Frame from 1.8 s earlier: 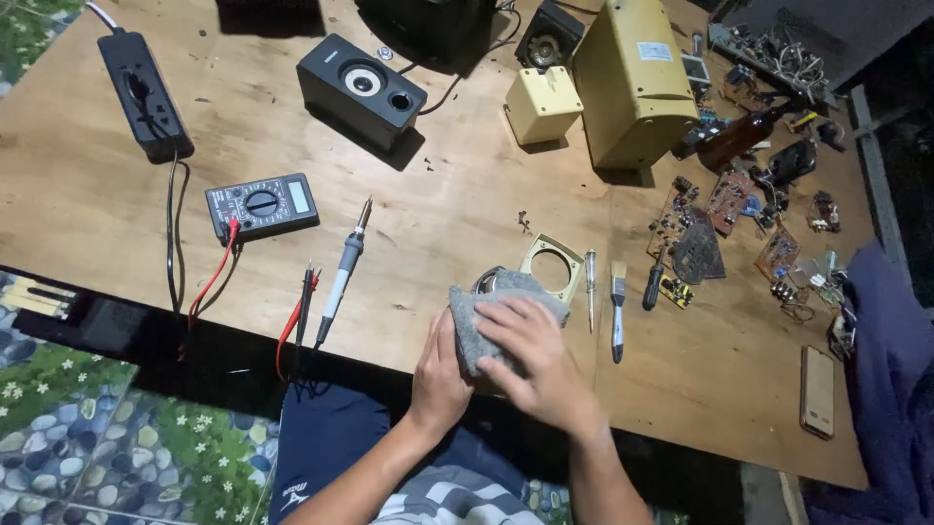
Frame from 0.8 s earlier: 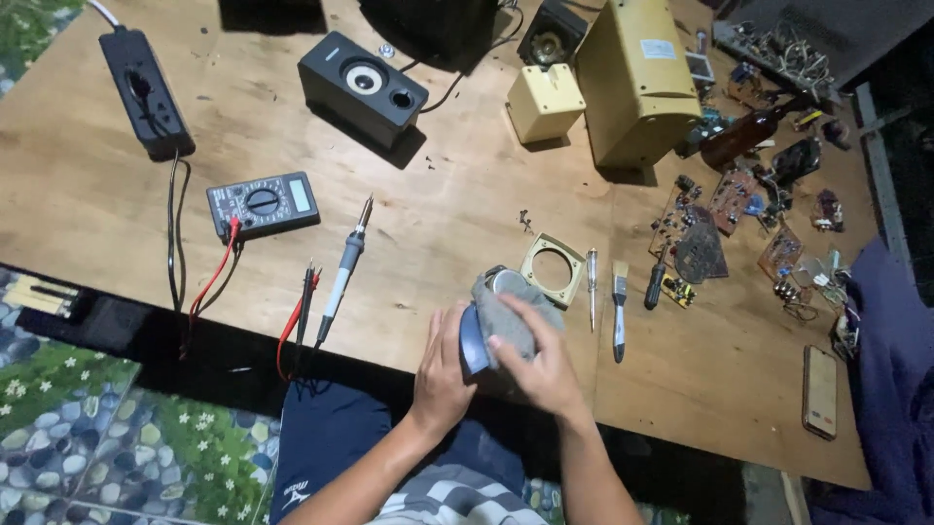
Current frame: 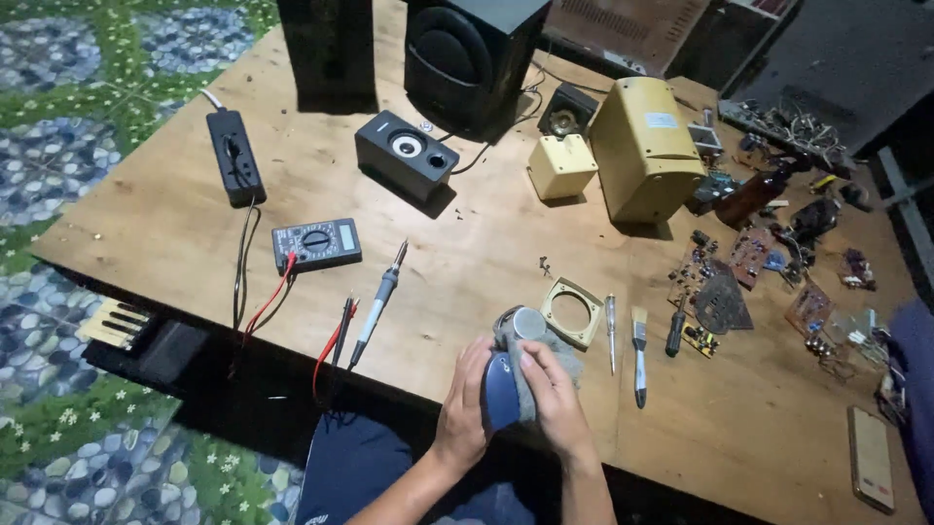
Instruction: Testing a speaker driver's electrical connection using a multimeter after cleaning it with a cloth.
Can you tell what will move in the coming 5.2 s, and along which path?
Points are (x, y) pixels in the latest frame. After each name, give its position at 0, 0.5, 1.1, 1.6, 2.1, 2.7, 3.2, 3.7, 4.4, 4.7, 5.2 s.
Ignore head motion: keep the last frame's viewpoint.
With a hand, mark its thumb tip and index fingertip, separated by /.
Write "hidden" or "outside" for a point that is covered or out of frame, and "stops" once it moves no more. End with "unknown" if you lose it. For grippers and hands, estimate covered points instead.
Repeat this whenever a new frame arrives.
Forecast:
grey cleaning cloth: (531, 365) (541, 391) (513, 415) (523, 430) (515, 423) (509, 436) (522, 424) (517, 434) (502, 439) (516, 437) (507, 439)
dark blue speaker housing: (504, 388) (504, 411) (498, 404) (498, 390) (493, 387) (493, 389) (495, 389) (495, 390) (486, 397) (493, 395) (481, 419)
left hand: (505, 392)/(490, 351) (505, 438)/(498, 362) (483, 404)/(481, 358) (493, 411)/(466, 368) (499, 406)/(471, 365) (496, 406)/(470, 369) (496, 410)/(473, 370) (499, 407)/(472, 367) (483, 410)/(470, 370) (508, 409)/(472, 370) (501, 414)/(475, 374)
right hand: (526, 363)/(511, 350) (515, 404)/(522, 371) (520, 374)/(525, 383) (527, 382)/(533, 390) (498, 404)/(503, 408) (511, 404)/(508, 394) (533, 387)/(533, 381) (530, 392)/(529, 382) (496, 394)/(495, 403) (525, 384)/(525, 389) (481, 431)/(481, 426)

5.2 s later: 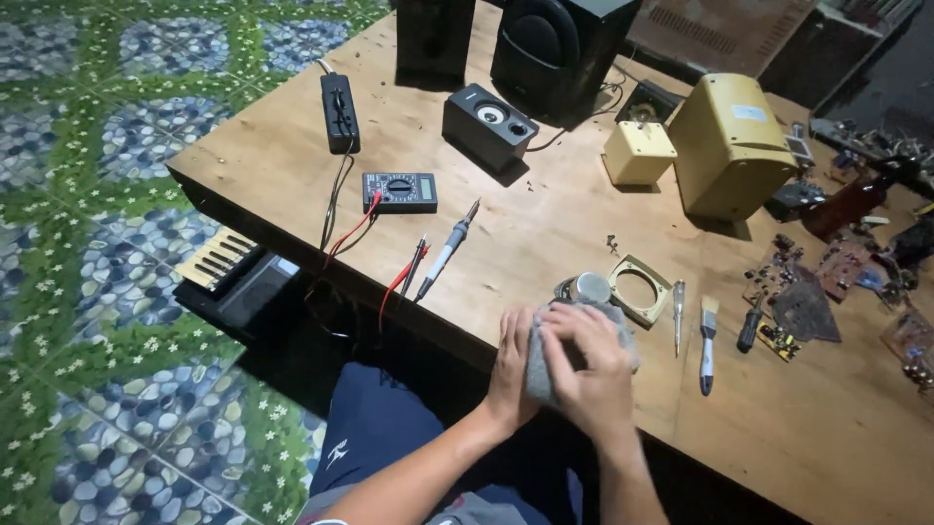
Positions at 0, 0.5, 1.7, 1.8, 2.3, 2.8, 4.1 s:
grey cleaning cloth: (566, 347) (590, 360) (570, 371) (576, 375) (564, 364) (572, 358) (692, 353)
dark blue speaker housing: (537, 353) (565, 331) (557, 332) (559, 331) (548, 335) (552, 332) (568, 334)
left hand: (556, 353)/(536, 310) (546, 349)/(538, 305) (550, 348)/(530, 303) (538, 347)/(527, 303) (553, 349)/(533, 305) (537, 344)/(533, 301) (541, 347)/(527, 300)
right hand: (542, 338)/(543, 333) (612, 322)/(612, 315) (568, 364)/(569, 361) (595, 340)/(597, 337) (572, 320)/(568, 326) (577, 307)/(575, 316) (804, 294)/(783, 292)

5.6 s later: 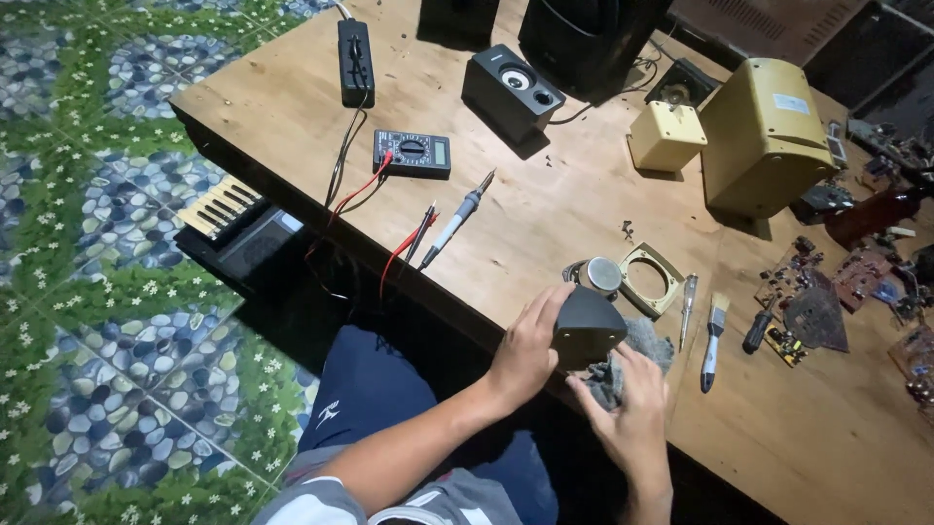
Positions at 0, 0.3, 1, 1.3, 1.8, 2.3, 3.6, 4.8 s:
grey cleaning cloth: (628, 365) (668, 376) (576, 326) (590, 322) (590, 324) (583, 325) (604, 353) (587, 338)
dark blue speaker housing: (587, 328) (586, 324) (565, 332) (568, 328) (567, 333) (564, 327) (579, 318) (564, 349)
left hand: (543, 345)/(569, 285) (548, 340)/(567, 285) (560, 331)/(547, 277) (555, 332)/(549, 276) (555, 333)/(546, 277) (557, 333)/(543, 278) (557, 332)/(548, 274) (585, 348)/(571, 277)
right hand: (574, 385)/(611, 352) (680, 356)/(693, 354) (563, 334)/(572, 306) (592, 342)/(586, 308) (599, 340)/(586, 316) (586, 352)/(580, 316) (600, 351)/(609, 323) (567, 380)/(573, 334)

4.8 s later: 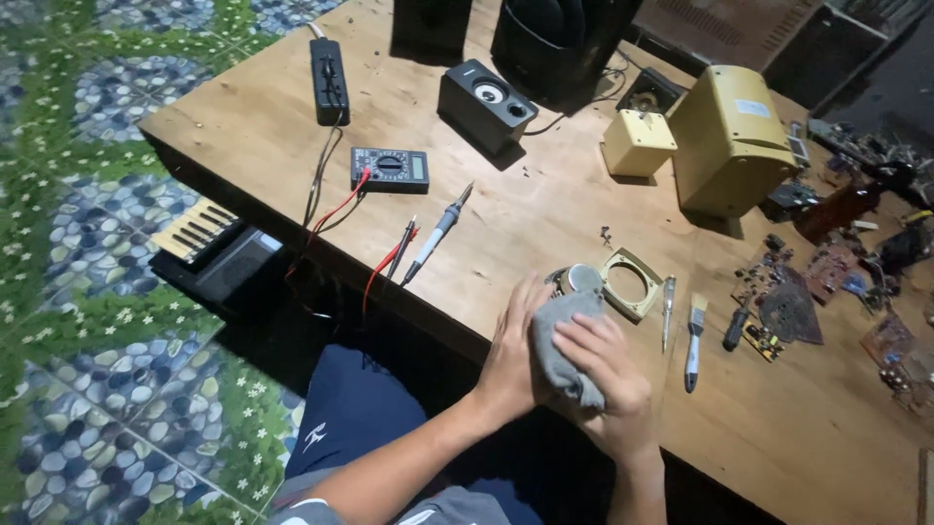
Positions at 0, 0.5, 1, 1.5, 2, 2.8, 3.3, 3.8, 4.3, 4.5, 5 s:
grey cleaning cloth: (566, 344) (546, 333) (560, 340) (597, 357) (568, 335) (583, 360) (572, 328) (586, 339) (562, 321) (583, 347) (580, 324)
dark blue speaker housing: (546, 356) (535, 354) (542, 357) (565, 339) (548, 357) (559, 341) (543, 355) (551, 340) (540, 357) (556, 339) (546, 344)
left hand: (566, 354)/(547, 285) (542, 341)/(541, 292) (545, 338)/(528, 284) (539, 335)/(532, 286) (541, 339)/(528, 289) (538, 344)/(529, 291) (549, 343)/(521, 285) (536, 341)/(524, 289) (546, 345)/(528, 291) (542, 347)/(524, 286) (536, 344)/(523, 287)
right hand: (550, 387)/(552, 341) (545, 363)/(543, 323) (554, 375)/(543, 326) (594, 344)/(602, 326) (552, 353)/(546, 322) (587, 328)/(591, 307) (548, 370)/(537, 328) (570, 332)/(568, 307) (536, 360)/(529, 325) (583, 340)/(577, 312) (560, 363)/(558, 333)

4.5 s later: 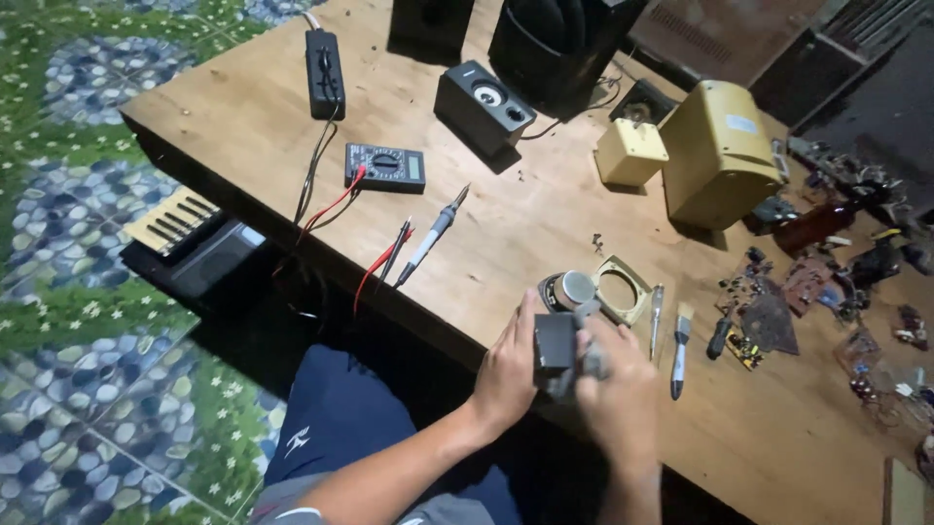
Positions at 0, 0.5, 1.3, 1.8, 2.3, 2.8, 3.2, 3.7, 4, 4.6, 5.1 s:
grey cleaning cloth: (584, 353) (583, 330) (627, 335) (590, 365) (594, 365) (613, 356) (607, 360) (602, 349) (625, 375) (577, 370) (578, 373)
dark blue speaker housing: (555, 344) (544, 348) (575, 355) (566, 351) (562, 351) (580, 356) (571, 364) (568, 355) (577, 370) (556, 357) (558, 357)
left hand: (539, 351)/(526, 290) (533, 348)/(524, 291) (574, 389)/(574, 325) (537, 375)/(547, 314) (546, 373)/(548, 314) (552, 364)/(560, 316) (562, 378)/(560, 308) (555, 357)/(550, 307) (571, 404)/(569, 316) (552, 357)/(548, 310) (548, 355)/(544, 309)
right hand: (584, 347)/(579, 318) (561, 368)/(560, 338) (583, 370)/(612, 323) (594, 375)/(586, 338) (585, 363)/(591, 334) (594, 366)/(591, 343) (593, 372)/(596, 338) (601, 362)/(584, 342) (586, 378)/(598, 326) (570, 370)/(567, 350) (576, 361)/(578, 329)

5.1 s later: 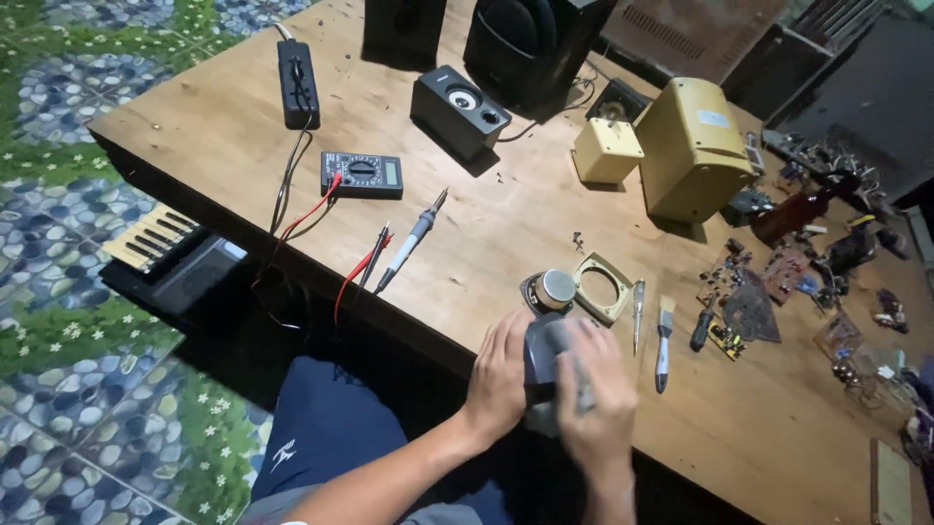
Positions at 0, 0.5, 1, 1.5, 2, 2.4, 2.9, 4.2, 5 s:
grey cleaning cloth: (563, 373) (574, 372) (608, 403) (593, 411) (572, 380) (566, 378) (558, 334) (581, 357) (572, 324)
dark blue speaker housing: (544, 357) (548, 352) (569, 379) (566, 365) (561, 355) (561, 346) (546, 350) (561, 343) (544, 352)
left hand: (535, 356)/(529, 311) (536, 355)/(528, 314) (549, 410)/(564, 329) (556, 402)/(556, 314) (560, 377)/(551, 309) (546, 358)/(544, 306) (545, 346)/(536, 307) (546, 362)/(542, 306) (548, 355)/(537, 309)
right hand: (561, 361)/(562, 329) (563, 381)/(555, 350) (575, 411)/(607, 353) (604, 407)/(612, 375) (594, 356)/(596, 341) (588, 343)/(586, 322) (558, 355)/(558, 331) (596, 340)/(595, 336) (547, 360)/(553, 339)

